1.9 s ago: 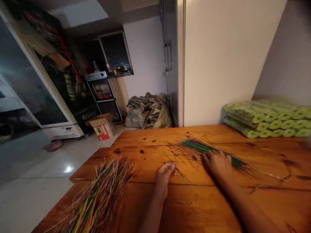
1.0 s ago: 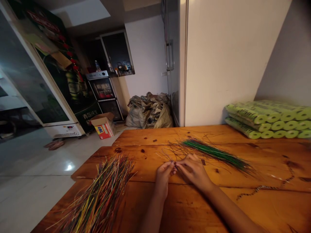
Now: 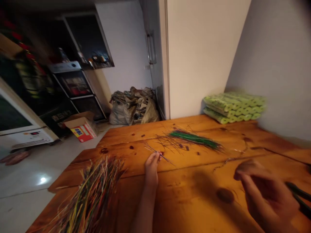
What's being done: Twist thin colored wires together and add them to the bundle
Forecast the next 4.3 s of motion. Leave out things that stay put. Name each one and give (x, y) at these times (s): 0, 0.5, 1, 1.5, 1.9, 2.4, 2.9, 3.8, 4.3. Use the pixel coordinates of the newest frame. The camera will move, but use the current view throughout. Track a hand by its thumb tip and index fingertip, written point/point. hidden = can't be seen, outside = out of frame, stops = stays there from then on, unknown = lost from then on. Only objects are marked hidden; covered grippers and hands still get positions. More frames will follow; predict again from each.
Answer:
small bunch of thin colored wires: (159, 155) (159, 155) (159, 154) (159, 154) (159, 155) (160, 156) (160, 154) (167, 157) (168, 159)
single thin brown wire: hidden (239, 194) (239, 194) (239, 194) (249, 200) (255, 223) (230, 191) (171, 158) (173, 160)
left hand: (159, 154)/(160, 153) (160, 154)/(160, 152) (160, 154)/(160, 152) (159, 154)/(159, 152) (159, 154)/(159, 152) (159, 154)/(159, 152) (160, 154)/(161, 152) (169, 157)/(163, 148) (170, 157)/(163, 150)

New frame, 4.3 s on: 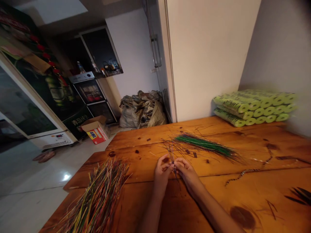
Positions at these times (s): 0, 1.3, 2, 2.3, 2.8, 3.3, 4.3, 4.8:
left hand: (174, 164)/(168, 155) (179, 169)/(175, 160) (178, 172)/(177, 168) (176, 169)/(174, 169) (173, 165)/(173, 164) (173, 165)/(175, 164) (174, 166)/(173, 165) (172, 164)/(174, 166)
right hand: (175, 162)/(176, 162) (178, 164)/(179, 160) (178, 170)/(179, 167) (177, 170)/(179, 167) (175, 169)/(175, 163) (176, 168)/(177, 162) (178, 167)/(178, 165) (179, 166)/(178, 163)

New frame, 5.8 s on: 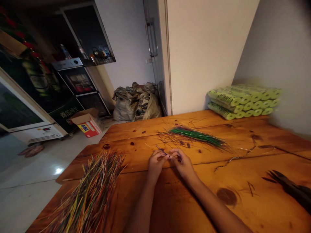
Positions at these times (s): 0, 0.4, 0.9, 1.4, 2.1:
right hand: (171, 156)/(171, 153) (174, 150)/(170, 157) (168, 159)/(170, 162) (169, 159)/(169, 160) (170, 156)/(169, 150)

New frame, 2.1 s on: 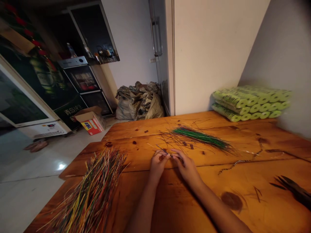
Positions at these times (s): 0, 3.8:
left hand: (169, 154)/(170, 156) outside
right hand: (173, 156)/(171, 150) outside

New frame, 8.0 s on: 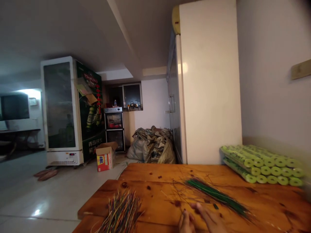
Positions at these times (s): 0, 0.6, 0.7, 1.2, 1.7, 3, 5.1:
small bunch of thin colored wires: (188, 210) (196, 206) (199, 207) (197, 215) (209, 225) outside outside
right hand: (196, 204)/(193, 209) (195, 207)/(191, 210) (198, 208)/(193, 207) (207, 222)/(200, 213) (213, 223)/(208, 216) outside (197, 187)/(201, 189)

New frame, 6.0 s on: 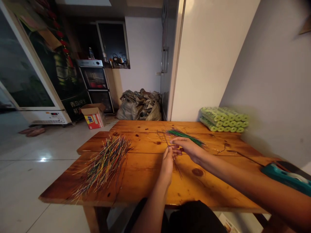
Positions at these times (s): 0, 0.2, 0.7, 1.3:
small bunch of thin colored wires: (170, 147) (170, 147) (175, 150) (192, 162)
left hand: (171, 145)/(177, 148) (173, 145)/(177, 151) (176, 148)/(182, 153) (192, 160)/(198, 166)
right hand: (172, 143)/(173, 147) (171, 146)/(171, 149) (193, 161)/(187, 162) (198, 175)/(197, 177)

